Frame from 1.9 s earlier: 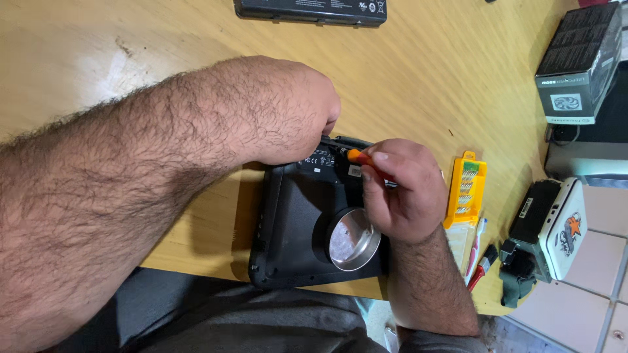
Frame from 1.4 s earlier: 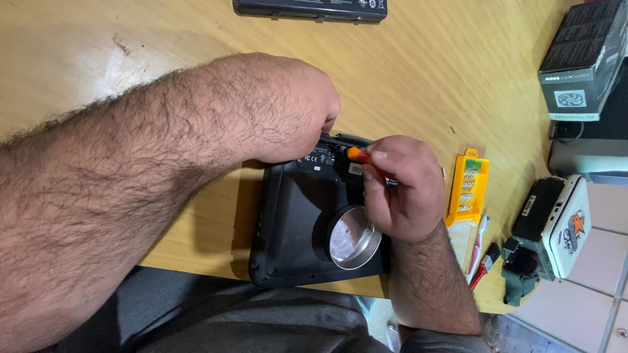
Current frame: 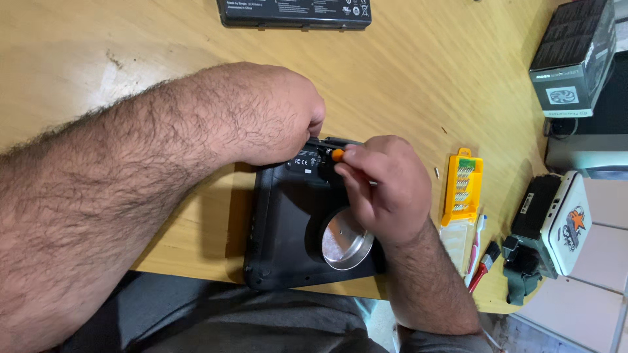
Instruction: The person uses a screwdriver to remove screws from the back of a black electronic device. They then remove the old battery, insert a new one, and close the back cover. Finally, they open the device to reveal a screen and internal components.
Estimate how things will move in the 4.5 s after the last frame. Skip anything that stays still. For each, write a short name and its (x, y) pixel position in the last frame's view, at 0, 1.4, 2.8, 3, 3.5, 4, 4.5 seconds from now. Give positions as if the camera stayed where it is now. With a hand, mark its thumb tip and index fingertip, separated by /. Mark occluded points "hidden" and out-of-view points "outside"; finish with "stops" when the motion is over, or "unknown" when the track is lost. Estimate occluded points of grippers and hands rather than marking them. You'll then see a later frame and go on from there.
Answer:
red and orange screwdriver: (341, 155) (357, 157) (354, 160) (356, 158) (361, 158) (357, 159) (503, 198)
small black and white laptop: (304, 220) (304, 221) (306, 219) (307, 219) (310, 216) (309, 216) (340, 213)
left hand: (280, 134)/(305, 152) (342, 151)/(356, 158) (288, 133)/(293, 151) (286, 134)/(293, 151) (288, 135)/(288, 151) (290, 136)/(295, 154) (303, 141)/(297, 145)
right hand: (344, 166)/(350, 154) (366, 166)/(381, 163) (356, 167)/(377, 159) (353, 164)/(376, 152) (345, 164)/(391, 155) (348, 162)/(383, 162) (512, 211)/(568, 214)

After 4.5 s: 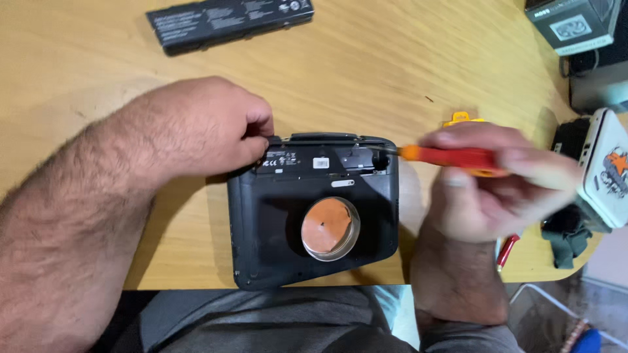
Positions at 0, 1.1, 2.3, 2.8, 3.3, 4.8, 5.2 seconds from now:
red and orange screwdriver: (442, 157) (426, 159) (499, 164) (460, 156) (458, 159) (444, 153) (442, 153)
small black and white laptop: (312, 204) (307, 211) (308, 213) (326, 216) (339, 218) (326, 214) (315, 205)
left hand: (258, 143)/(258, 148) (285, 152)/(295, 129) (291, 149)/(298, 141) (296, 153)/(306, 135) (314, 134)/(319, 127) (296, 169)/(309, 142) (289, 149)/(306, 147)
right hand: (453, 169)/(509, 160) (422, 170)/(445, 154) (505, 171)/(518, 161) (484, 155)/(494, 142) (489, 154)/(459, 155) (467, 153)/(478, 134) (462, 144)/(482, 129)

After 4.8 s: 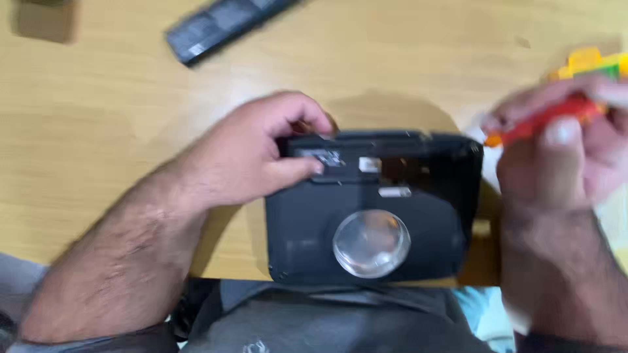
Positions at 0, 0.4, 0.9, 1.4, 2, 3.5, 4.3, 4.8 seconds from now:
red and orange screwdriver: (525, 127) (514, 131) (505, 136) (550, 117) (618, 89) (514, 179) (548, 249) hidden
small black and white laptop: (371, 206) (360, 192) (364, 203) stops
black laptop battery: (234, 20) (234, 20) (234, 20) (234, 20) (234, 20) (255, 5) (356, 159) (376, 226)
round metal tin: (372, 243) (372, 243) (372, 243) (374, 243) (147, 153) hidden (126, 156) (126, 156)
left hand: (317, 167)/(329, 135) (310, 144)/(329, 140) (353, 294)/(387, 212) (353, 274)/(395, 222) (168, 187)/(126, 127) (257, 49)/(229, 3) (315, 191)/(355, 182) (332, 268)/(363, 205)
right hand: (565, 126)/(589, 92) (551, 116)/(589, 89) (543, 118)/(519, 113) unknown

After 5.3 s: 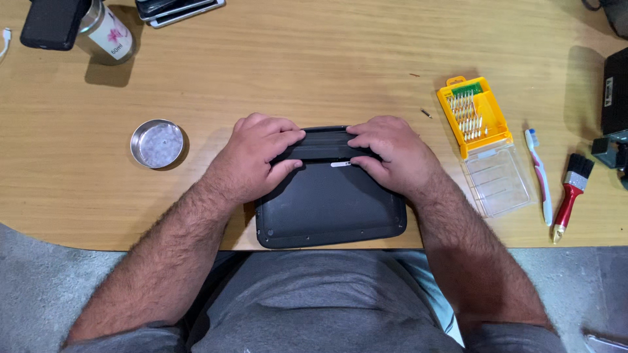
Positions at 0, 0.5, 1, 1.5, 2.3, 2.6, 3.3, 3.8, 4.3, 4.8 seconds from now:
left hand: (301, 161)/(303, 137) (304, 147)/(305, 129) (298, 152)/(299, 134) (309, 166)/(308, 146) (307, 161)/(307, 146) (308, 162)/(307, 147) (303, 161)/(304, 147) (302, 158)/(302, 145) (303, 161)/(303, 149) (296, 162)/(300, 147)
right hand: (348, 160)/(350, 144) (358, 140)/(357, 126) (366, 144)/(369, 128) (370, 150)/(373, 140) (369, 154)/(370, 143) (367, 155)/(370, 142) (375, 154)/(377, 138) (375, 149)/(381, 149) (372, 152)/(379, 153) (372, 149)/(375, 137)

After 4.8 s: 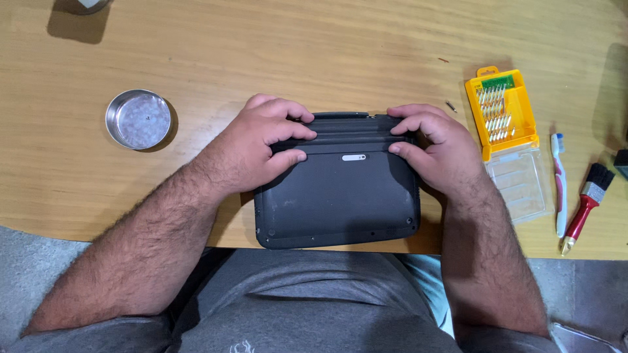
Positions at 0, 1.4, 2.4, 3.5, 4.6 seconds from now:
small black and white laptop: (337, 181) (335, 180) (343, 205) (322, 183) (338, 182)
black laptop battery: (343, 134) (336, 132) (376, 138) hidden hidden
left hand: (304, 154)/(310, 138) (274, 137)/(282, 117) (355, 121)/(352, 114) (282, 157)/(264, 98) (276, 246)/(264, 179)
right hand: (389, 145)/(394, 131) (377, 141)/(392, 117) (465, 227)/(471, 149) (358, 249)/(371, 199) (378, 242)/(418, 190)

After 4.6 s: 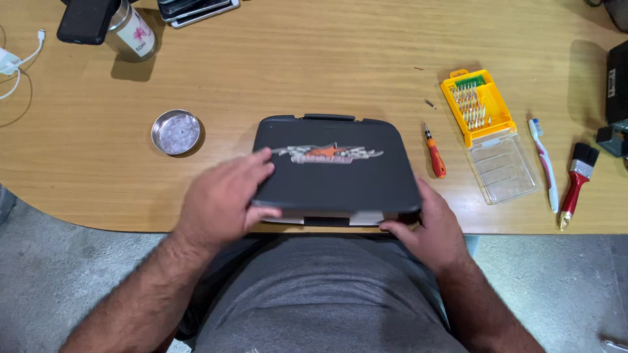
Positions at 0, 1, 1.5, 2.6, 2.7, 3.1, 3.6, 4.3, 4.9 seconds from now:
small black and white laptop: (337, 172) (333, 133) (332, 132) stops
left hand: (284, 216)/(272, 163) (252, 86)/(262, 74) (257, 81)/(269, 77) (260, 84)/(271, 83) (260, 83)/(272, 83) (259, 85)/(271, 84) (259, 86)/(268, 91) (258, 87)/(266, 88) (256, 88)/(257, 97)
right hand: (378, 225)/(410, 176) (321, 238)/(328, 178) (313, 238)/(316, 182) (393, 242)/(400, 225) (391, 234)/(399, 224) (393, 226)/(394, 226) (404, 224)/(406, 228) (410, 224)/(411, 235) (416, 223)/(417, 224)

